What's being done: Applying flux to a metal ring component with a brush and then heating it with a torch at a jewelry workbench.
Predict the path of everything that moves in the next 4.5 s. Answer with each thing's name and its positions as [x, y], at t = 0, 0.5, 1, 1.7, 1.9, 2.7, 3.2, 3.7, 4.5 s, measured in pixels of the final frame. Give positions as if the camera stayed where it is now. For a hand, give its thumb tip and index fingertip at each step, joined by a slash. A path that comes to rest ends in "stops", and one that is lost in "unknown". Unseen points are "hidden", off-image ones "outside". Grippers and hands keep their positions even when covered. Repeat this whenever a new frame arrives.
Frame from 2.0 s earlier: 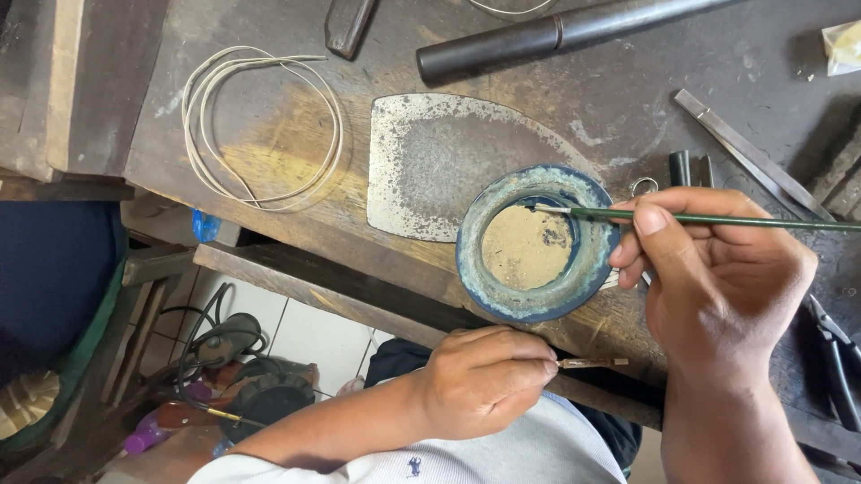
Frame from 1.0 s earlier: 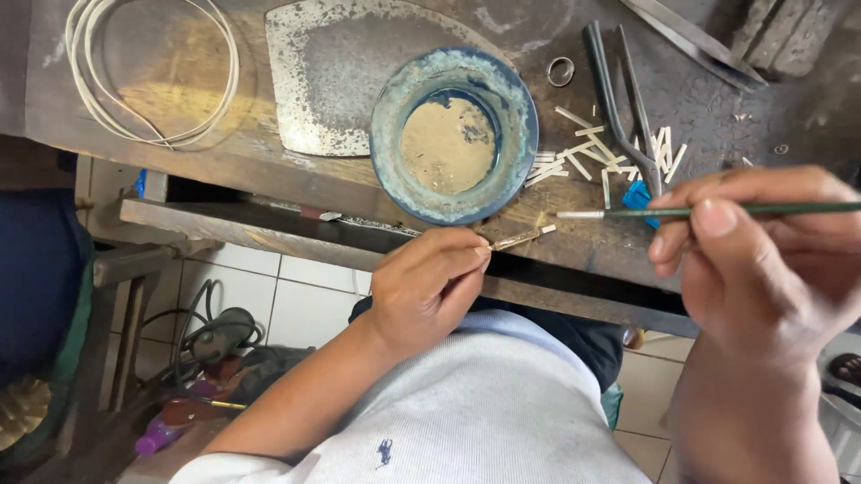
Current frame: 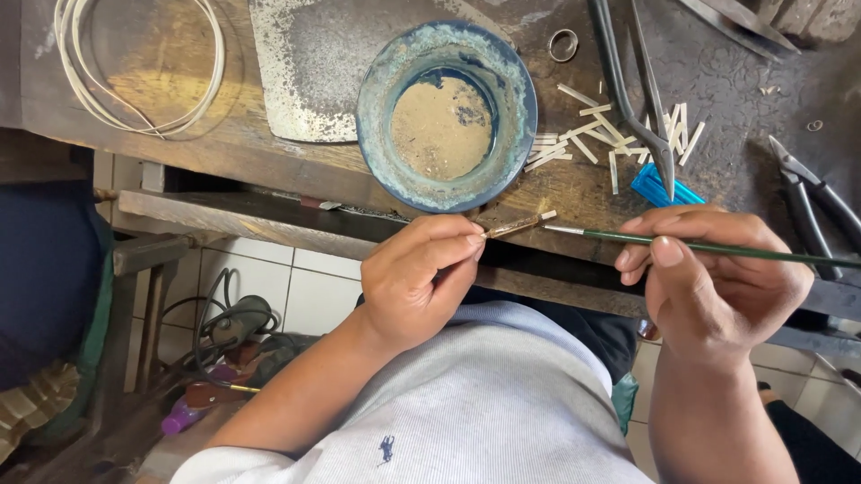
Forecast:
thin green paintbrush: [713, 247] [705, 246] [669, 132] [582, 28] [593, 26] [727, 247] [720, 245] [708, 247] [602, 22]
narrow metal ring strip: [518, 225] [518, 224] [508, 231] [493, 223] [494, 223] [524, 222] [524, 222] [523, 223] [498, 225]
left hand: [477, 245]/[476, 243] [478, 246]/[476, 244] [469, 253]/[467, 256] [455, 248]/[455, 245] [454, 247]/[457, 245] [482, 246]/[481, 242] [484, 243]/[482, 240] [484, 243]/[481, 238] [462, 247]/[460, 246]
right hand: [661, 239]/[660, 230] [656, 237]/[660, 231] [626, 120]/[621, 126] [522, 25]/[523, 41] [529, 27]/[530, 39] [674, 238]/[670, 232] [663, 234]/[659, 232] [653, 234]/[649, 235] [537, 21]/[538, 37]

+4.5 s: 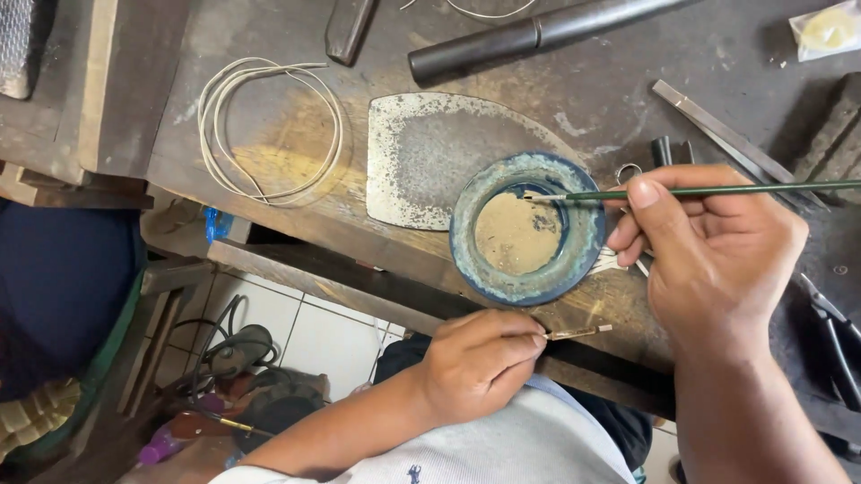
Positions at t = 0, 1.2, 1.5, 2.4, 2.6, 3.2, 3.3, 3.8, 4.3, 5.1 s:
thin green paintbrush: [693, 191] [791, 368] [780, 376] [759, 374] stops
narrow metal ring strip: [577, 333] [593, 323] stops
left hand: [541, 348]/[538, 347] [553, 339]/[555, 336] stops
right hand: [635, 178]/[633, 187] [765, 359]/[751, 350] [735, 358]/[720, 352] [714, 357]/[709, 355] [717, 356]/[708, 353] [731, 357]/[713, 350] [730, 356]/[714, 350] [728, 355]/[714, 353] [716, 356]/[703, 358] [727, 354]/[715, 351]

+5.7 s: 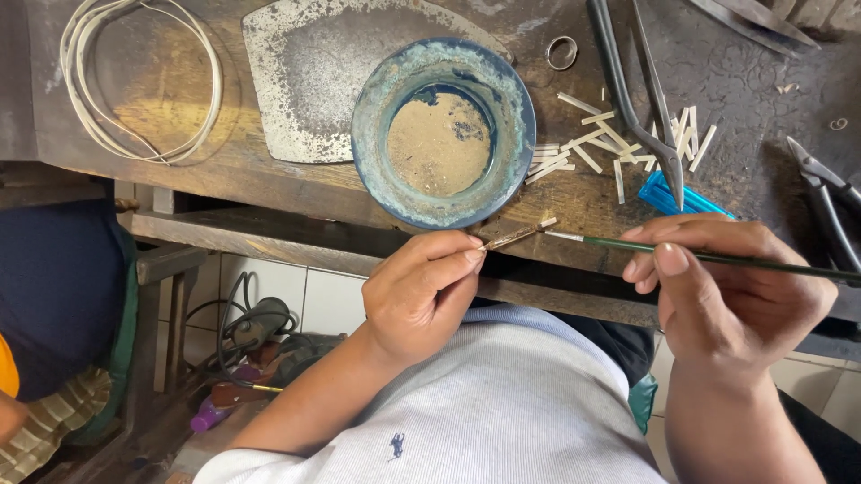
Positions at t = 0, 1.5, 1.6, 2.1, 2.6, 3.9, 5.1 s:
thin green paintbrush: [710, 258] [703, 264] [701, 264] [680, 269] [676, 270] [654, 116] [689, 253]
narrow metal ring strip: [518, 235] [518, 238] [518, 237] [515, 238] [515, 240] [495, 241] [512, 237]
left hand: [480, 259]/[476, 257] [479, 260]/[473, 258] [478, 260]/[473, 258] [475, 261]/[473, 261] [475, 260]/[473, 262] [458, 265]/[455, 268] [476, 259]/[471, 258]
right hand: [670, 246]/[662, 244] [660, 253]/[645, 262] [655, 253]/[641, 260] [626, 259]/[620, 260] [615, 263]/[612, 264] [574, 94]/[570, 108] [624, 250]/[618, 252]

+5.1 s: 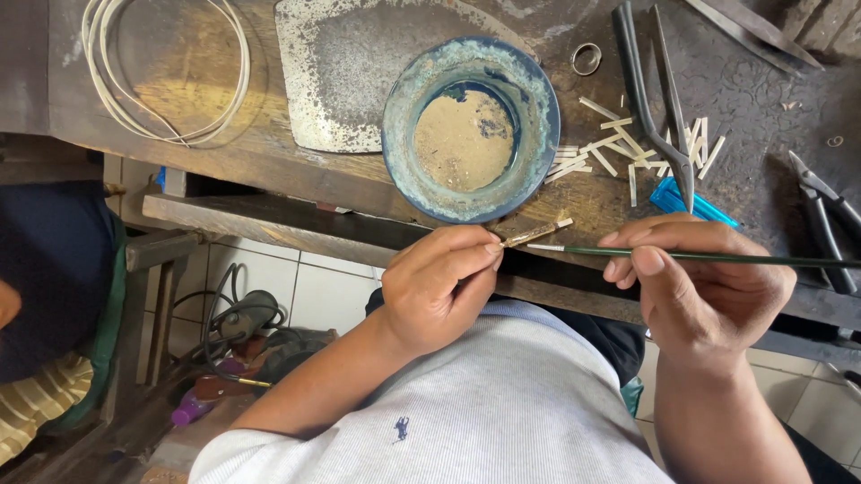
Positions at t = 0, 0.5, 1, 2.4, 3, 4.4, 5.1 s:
thin green paintbrush: [697, 255] [702, 200] [727, 215] [523, 46] stops
narrow metal ring strip: [535, 233] [534, 251] [525, 259] [759, 326] outside outside outside
left hand: [497, 253]/[495, 252] [492, 271]/[489, 273] [484, 273]/[478, 275] [720, 334]/[732, 342] outside [677, 291]/[682, 280] [760, 347]/[767, 335]
right hand: [644, 248]/[635, 251] [650, 192]/[650, 185] [693, 225]/[718, 188] outside outside outside [702, 297]/[714, 290]

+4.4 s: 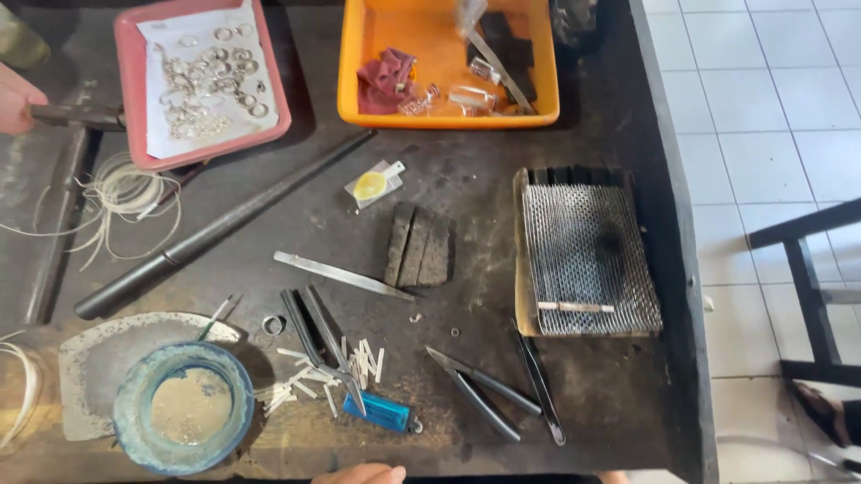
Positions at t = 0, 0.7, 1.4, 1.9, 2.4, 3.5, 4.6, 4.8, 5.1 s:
blue lighter: [378, 410] [378, 410] [378, 410] [378, 410] hidden outside [560, 416] [567, 410] [580, 408]
left hand: [400, 468]/[408, 454] outside outside outside [356, 462]/[366, 456] outside [568, 400]/[611, 437] [556, 366]/[625, 449] [582, 382]/[642, 459]
right hand: [622, 309]/[624, 296] [569, 433]/[575, 422] [576, 428]/[591, 419] unknown

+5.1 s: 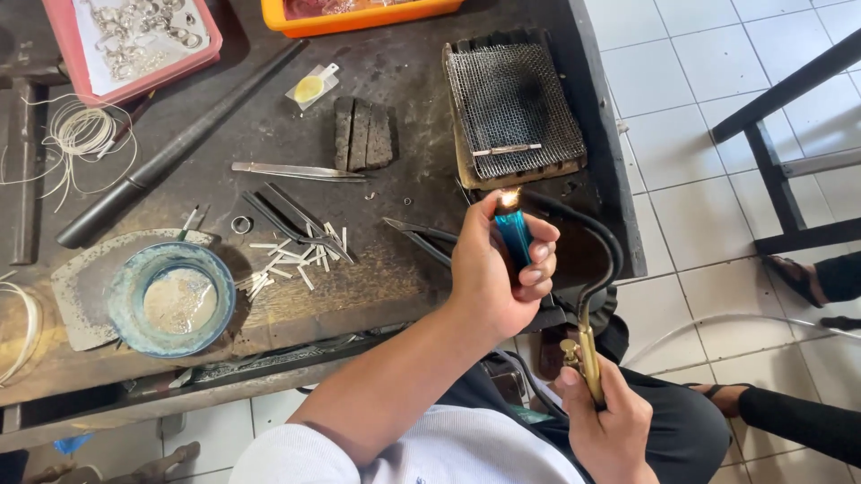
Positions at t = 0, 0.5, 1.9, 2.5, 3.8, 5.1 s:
blue lighter: [513, 235] [503, 338] [546, 327] [523, 332] [517, 335] [520, 340]
brass gas torch with curved black neck: [584, 309] [639, 260] [672, 265] [679, 264] [662, 285] [681, 291]
left hand: [501, 199]/[550, 236] [509, 309]/[530, 340] [583, 331]/[592, 300] [554, 325]/[554, 317] [547, 332]/[548, 319] [551, 334]/[553, 319]
right hand: [572, 373]/[575, 354] [624, 340]/[634, 323] [640, 325]/[653, 301] [641, 300]/[653, 283] [627, 336]/[653, 328] [649, 332]/[661, 334]

